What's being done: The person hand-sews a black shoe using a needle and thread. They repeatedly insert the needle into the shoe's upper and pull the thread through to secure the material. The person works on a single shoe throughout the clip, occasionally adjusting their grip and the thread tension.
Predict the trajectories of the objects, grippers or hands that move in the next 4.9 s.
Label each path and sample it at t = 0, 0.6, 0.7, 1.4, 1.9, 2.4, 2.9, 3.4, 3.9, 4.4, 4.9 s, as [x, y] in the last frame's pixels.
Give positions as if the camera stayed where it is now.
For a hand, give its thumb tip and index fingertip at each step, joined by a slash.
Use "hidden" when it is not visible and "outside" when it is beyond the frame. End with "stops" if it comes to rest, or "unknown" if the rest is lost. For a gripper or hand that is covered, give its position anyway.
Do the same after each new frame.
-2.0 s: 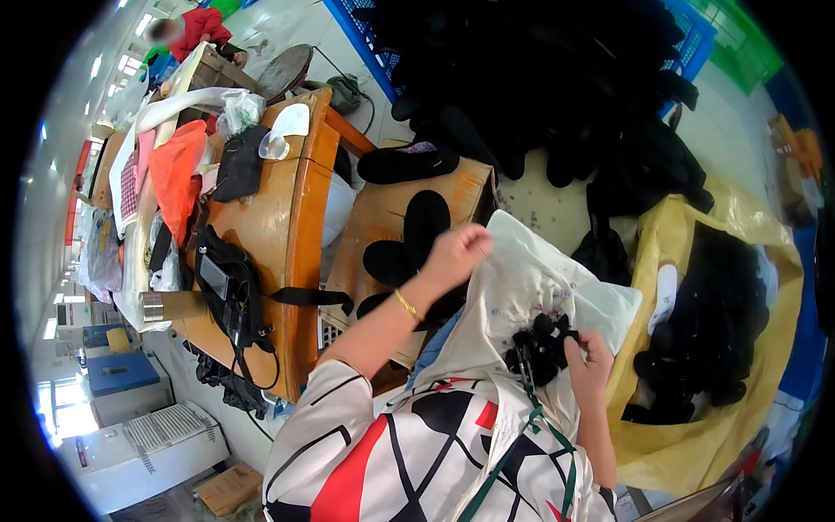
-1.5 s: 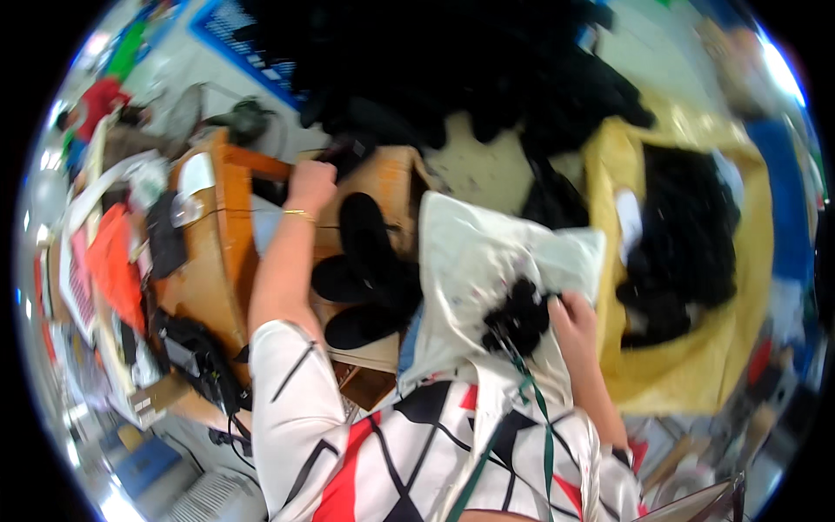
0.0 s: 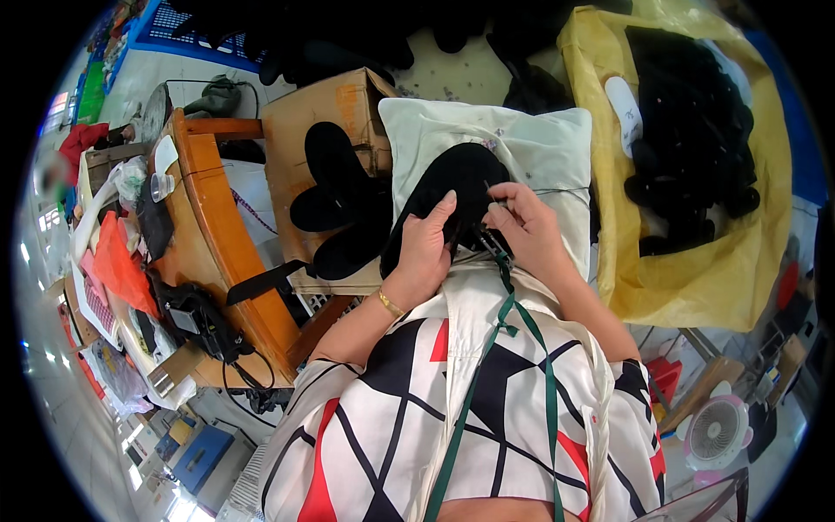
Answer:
black cloth shoe: [441, 198] [442, 196] [443, 197] [446, 200] [456, 195] [468, 210] [474, 173] [504, 184] [537, 195] [520, 191] [511, 186]
sewing needle with black thread: [489, 191] [466, 200] [467, 201] [470, 205] [456, 199] [636, 187] [746, 193] [758, 285] [739, 292] [735, 276] [498, 224]
small black bow with rhinestone: hidden hidden hidden hidden hidden hidden hidden hidden [497, 206] [480, 227] [482, 219]
left hand: [451, 193]/[458, 189] [453, 197]/[459, 188] [455, 198]/[460, 188] [455, 196]/[462, 202] [453, 224]/[468, 206] [471, 214]/[474, 210] [483, 197]/[471, 192] [485, 220]/[491, 207] [495, 211]/[499, 196] [489, 213]/[485, 213] [479, 205]/[484, 212]
right hand: [494, 210]/[491, 203] [482, 212]/[479, 205] [482, 212]/[480, 205] [482, 213]/[480, 209] [470, 200]/[472, 191] [472, 186]/[475, 184] [762, 202]/[763, 206] [773, 283]/[771, 283] [753, 287]/[751, 287] [742, 275]/[741, 273] [513, 237]/[510, 230]

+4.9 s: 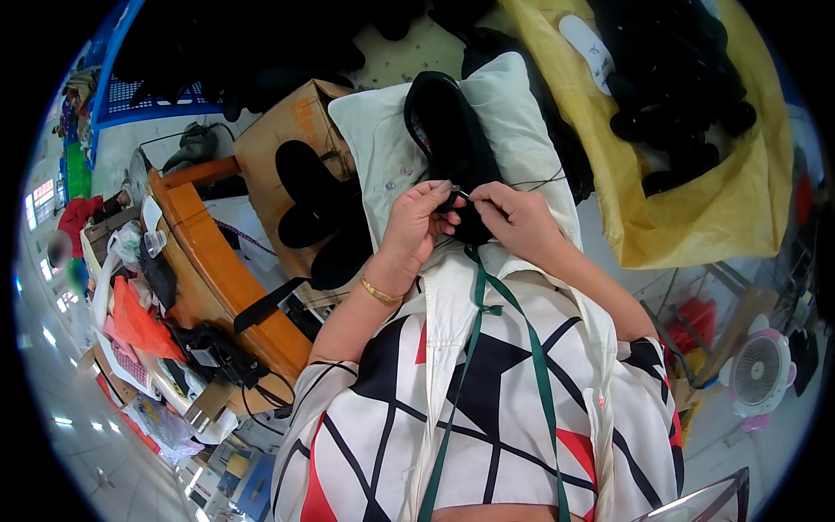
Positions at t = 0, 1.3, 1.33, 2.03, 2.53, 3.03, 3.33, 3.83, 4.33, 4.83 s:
sewing needle with black thread: [465, 196] [479, 200] [479, 199] [488, 199] [488, 198] hidden hidden hidden [442, 205] [524, 157]
small black bow with rhinestone: [450, 194] hidden hidden hidden hidden hidden hidden hidden hidden [445, 223]
left hand: [442, 182]/[451, 187] [463, 195]/[464, 189] [465, 196]/[465, 189] [473, 197]/[475, 194] [470, 196]/[472, 193] [473, 199]/[474, 198] [481, 202]/[479, 201] [458, 200]/[457, 196] [452, 213]/[450, 208] [444, 230]/[443, 218]
right hand: [484, 206]/[480, 199] [483, 205]/[478, 203] [483, 205]/[477, 203] [487, 202]/[482, 201] [491, 204]/[480, 196] [478, 201]/[481, 187] [475, 188]/[474, 179] [467, 183]/[465, 181] [453, 207]/[454, 203] [543, 124]/[537, 139]

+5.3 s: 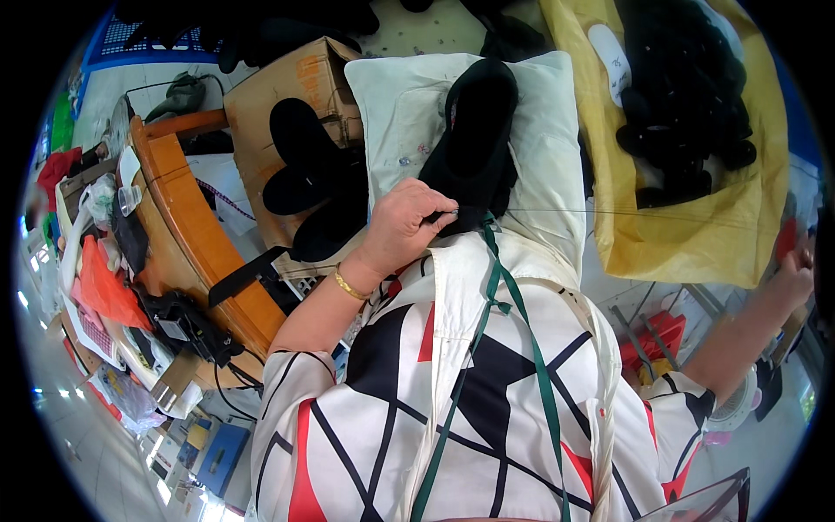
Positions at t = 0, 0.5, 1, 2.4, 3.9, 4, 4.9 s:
sewing needle with black thread: [801, 248] [711, 221] [465, 199] [461, 199] hidden hidden [463, 202]
right hand: [814, 247]/[813, 248] [653, 149]/[649, 139] [483, 208]/[478, 200] [469, 196]/[472, 187] unknown

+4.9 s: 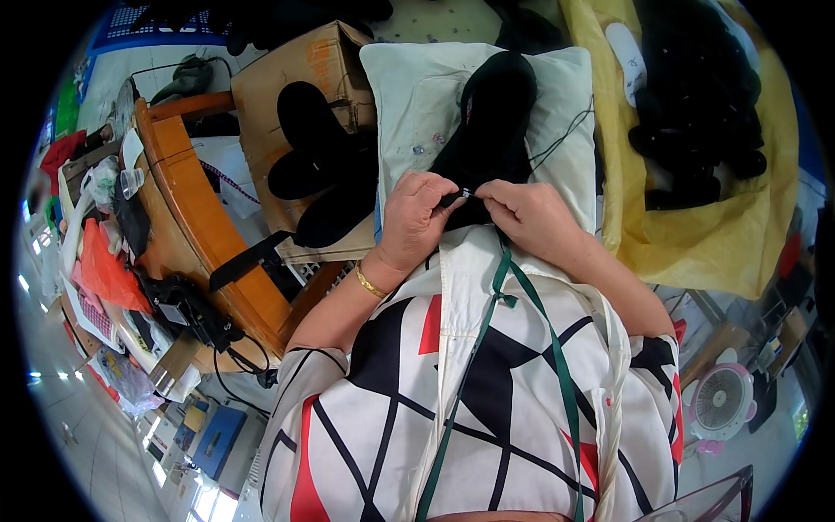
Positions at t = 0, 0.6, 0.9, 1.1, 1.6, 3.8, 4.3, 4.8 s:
black cloth shoe: [488, 136] [488, 137] [488, 135] [489, 135] [488, 131] [483, 142] [482, 139] [432, 89]
sewing needle with black thread: [474, 194] [470, 195] [468, 194] [467, 192] [457, 184] hidden hidden hidden
small black bow with rhinestone: [465, 193] [464, 194] [463, 194] [463, 193] hidden [472, 188] [480, 186] [397, 122]
left hand: [455, 204]/[454, 189] [449, 203]/[453, 192] [447, 207]/[453, 191] [448, 207]/[455, 192] [441, 212]/[460, 196] [465, 211]/[425, 185] [470, 211]/[438, 199] [358, 96]/[350, 78]
right hand: [491, 202]/[484, 195] [480, 204]/[481, 195] [476, 197]/[484, 193] [474, 193]/[481, 186] [466, 179]/[470, 175] unknown

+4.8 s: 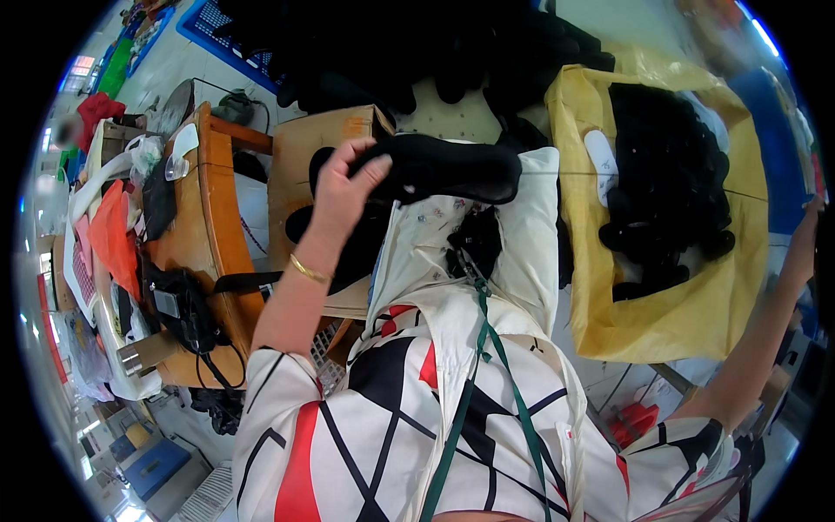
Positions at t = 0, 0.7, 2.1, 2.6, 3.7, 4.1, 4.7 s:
black cloth shoe: [437, 170] [430, 215] [428, 215] [430, 217] [430, 219] [433, 221] [429, 226]
sewing needle with black thread: hidden [652, 191] [467, 187] [448, 186] [555, 239] [557, 226] [422, 197]
left hand: [386, 164]/[383, 151] [403, 171]/[389, 183] [410, 180]/[412, 190] [405, 178]/[406, 188] [411, 192]/[408, 184] [453, 188]/[410, 185] [409, 187]/[405, 194]
right hand: [810, 193]/[810, 198] [655, 191]/[655, 185] [464, 190]/[482, 189] [484, 157]/[480, 176] [561, 243]/[562, 246] [562, 228]/[559, 225] [433, 210]/[433, 208]

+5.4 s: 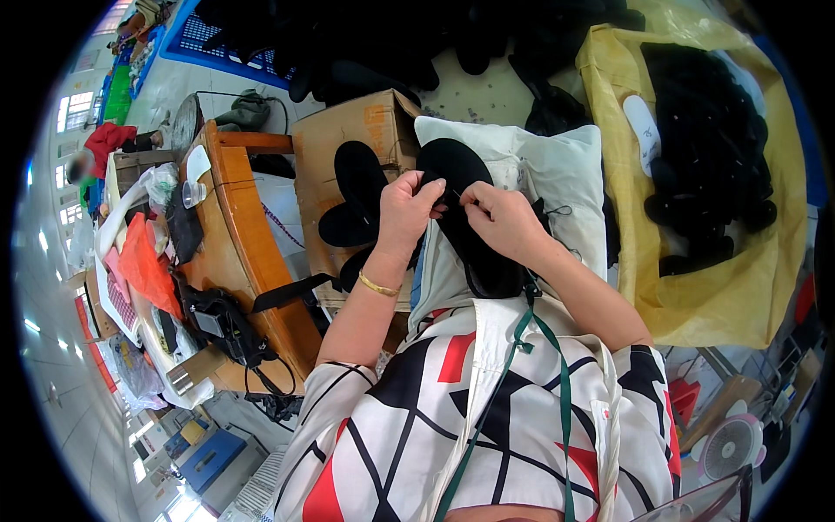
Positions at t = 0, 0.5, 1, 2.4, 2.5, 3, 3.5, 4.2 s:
sewing needle with black thread: [457, 194] [455, 192] [455, 191] [436, 154] [491, 164] [798, 277] [593, 164] [498, 197]
left hand: [442, 180]/[440, 188] [444, 182]/[440, 189] [440, 180]/[439, 188] [450, 180]/[449, 188] [450, 179]/[444, 190] [465, 170]/[458, 183] [428, 180]/[421, 195] [467, 214]/[479, 188]
right hand: [472, 208]/[469, 203] [469, 203]/[471, 199] [471, 199]/[469, 195] [444, 151]/[449, 157] [487, 148]/[487, 159] [809, 271]/[805, 274] [602, 172]/[596, 159] [502, 204]/[514, 202]

